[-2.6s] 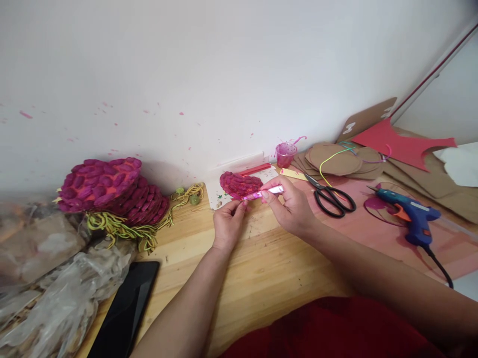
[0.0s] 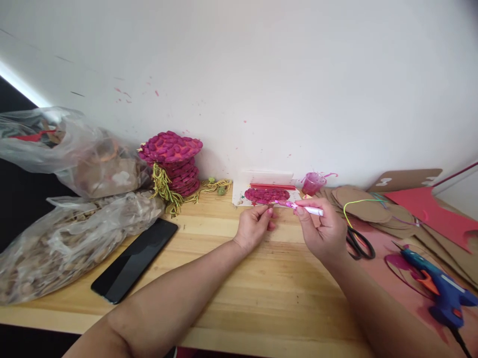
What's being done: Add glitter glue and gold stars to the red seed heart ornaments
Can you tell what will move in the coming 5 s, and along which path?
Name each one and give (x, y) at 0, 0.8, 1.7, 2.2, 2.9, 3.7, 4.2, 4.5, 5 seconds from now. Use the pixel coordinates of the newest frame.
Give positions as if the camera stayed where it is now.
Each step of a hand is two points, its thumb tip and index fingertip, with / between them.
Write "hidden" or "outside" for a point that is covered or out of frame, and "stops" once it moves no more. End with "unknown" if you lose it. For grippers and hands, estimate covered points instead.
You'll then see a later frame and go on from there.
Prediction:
right hand: (298, 210)/(298, 203) (297, 213)/(296, 207) (294, 214)/(292, 211) (299, 210)/(297, 208) (302, 207)/(301, 206) (302, 208)/(301, 207) (305, 207)/(304, 205) (297, 214)/(295, 212) (291, 217)/(289, 214)

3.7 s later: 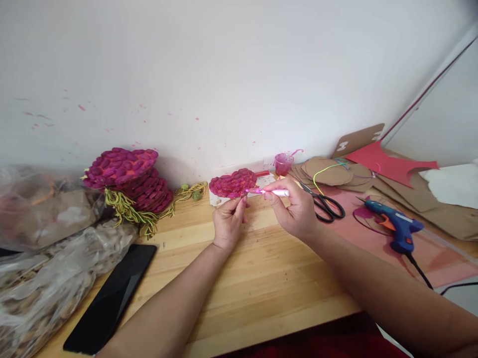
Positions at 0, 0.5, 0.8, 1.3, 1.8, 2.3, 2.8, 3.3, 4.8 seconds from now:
pink glitter glue pen: (267, 191) (270, 190) (265, 198) (261, 202) (264, 198) (264, 198) (265, 197) (264, 198) (274, 187)
right hand: (269, 193)/(267, 192) (271, 191)/(269, 190) (265, 200)/(261, 199) (260, 205)/(256, 203) (264, 202)/(261, 200) (266, 200)/(262, 199) (267, 199)/(262, 197) (265, 201)/(260, 200) (274, 189)/(273, 186)

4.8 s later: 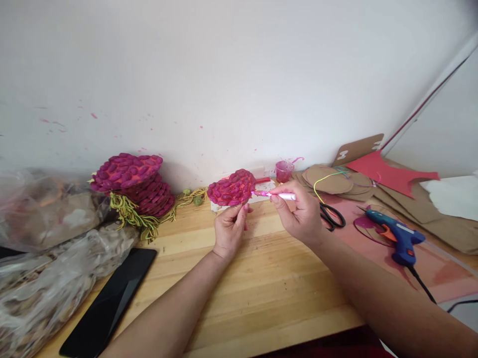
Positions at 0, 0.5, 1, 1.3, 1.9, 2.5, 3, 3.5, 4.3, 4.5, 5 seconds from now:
red seed heart ornament: (232, 189) (234, 190) (235, 190) (235, 189) (235, 190) (235, 190) (235, 190) (236, 190) (246, 194) stops
pink glitter glue pen: (274, 195) (281, 187) (282, 187) (282, 187) (282, 188) (280, 190) (282, 189) (290, 181) (301, 173) (301, 172) (303, 169)
left hand: (251, 205)/(253, 212) (250, 205)/(253, 212) (250, 206)/(254, 212) (249, 206)/(254, 211) (250, 205)/(254, 211) (250, 206)/(254, 211) (251, 205)/(254, 211) (252, 209)/(256, 213) (259, 218)/(256, 233) stops
right hand: (274, 197)/(273, 194) (282, 189)/(280, 186) (283, 188)/(281, 184) (282, 189)/(281, 186) (283, 188)/(282, 186) (281, 190)/(280, 189) (282, 189)/(282, 188) (292, 180)/(290, 179) (305, 168)/(304, 171) (306, 167)/(305, 169) (313, 163)/(306, 166)

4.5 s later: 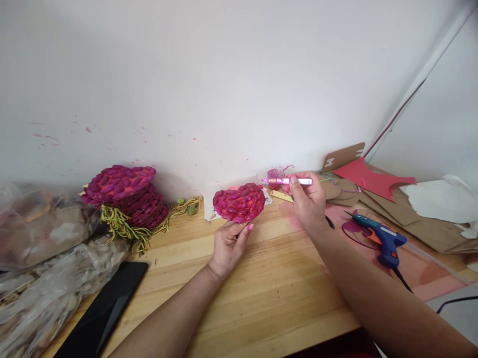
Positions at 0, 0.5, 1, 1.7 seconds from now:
red seed heart ornament: (239, 203) (240, 203) (241, 204) (261, 221)
pink glitter glue pen: (288, 181) (290, 178) (291, 178) (298, 176)
left hand: (252, 226)/(251, 241) (253, 228)/(252, 240) (253, 229)/(251, 243) (270, 240)/(264, 255)
right hand: (292, 177)/(292, 177) (298, 172)/(293, 175) (298, 171)/(295, 175) (309, 166)/(303, 174)

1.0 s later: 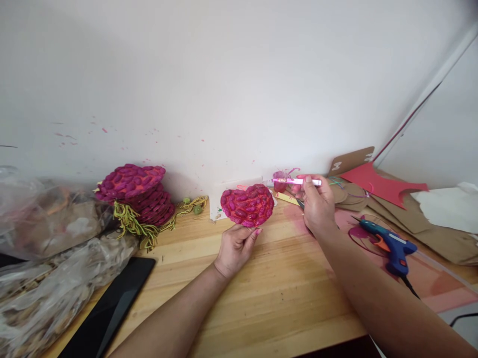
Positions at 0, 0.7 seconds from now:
red seed heart ornament: (247, 205) (267, 222)
left hand: (259, 230)/(256, 244) (275, 242)/(268, 257)
right hand: (305, 174)/(301, 178) (316, 169)/(310, 178)

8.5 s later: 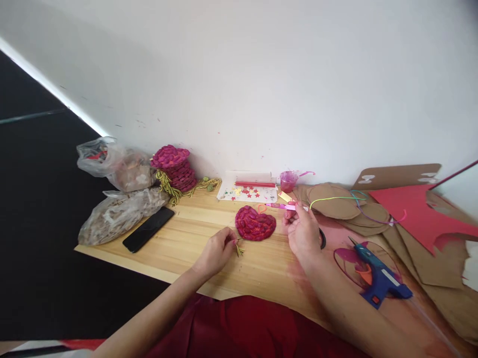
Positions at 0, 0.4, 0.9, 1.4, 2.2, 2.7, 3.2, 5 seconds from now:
red seed heart ornament: (255, 224) (243, 230) (227, 249) (217, 259) (212, 269) (211, 270) (194, 280) (112, 207)
pink glitter glue pen: (285, 207) (288, 207) (285, 210) (279, 214) (276, 213) (277, 214) hidden (284, 212)
left hand: (235, 241)/(235, 245) (222, 241)/(216, 244) (200, 269)/(200, 262) (181, 286)/(183, 280) (181, 295)/(185, 284) (190, 306)/(196, 295) (175, 308)/(188, 301) (97, 226)/(93, 215)
right hand: (294, 200)/(295, 207) (296, 200)/(298, 207) (290, 204)/(292, 208) (286, 208)/(290, 210) stops

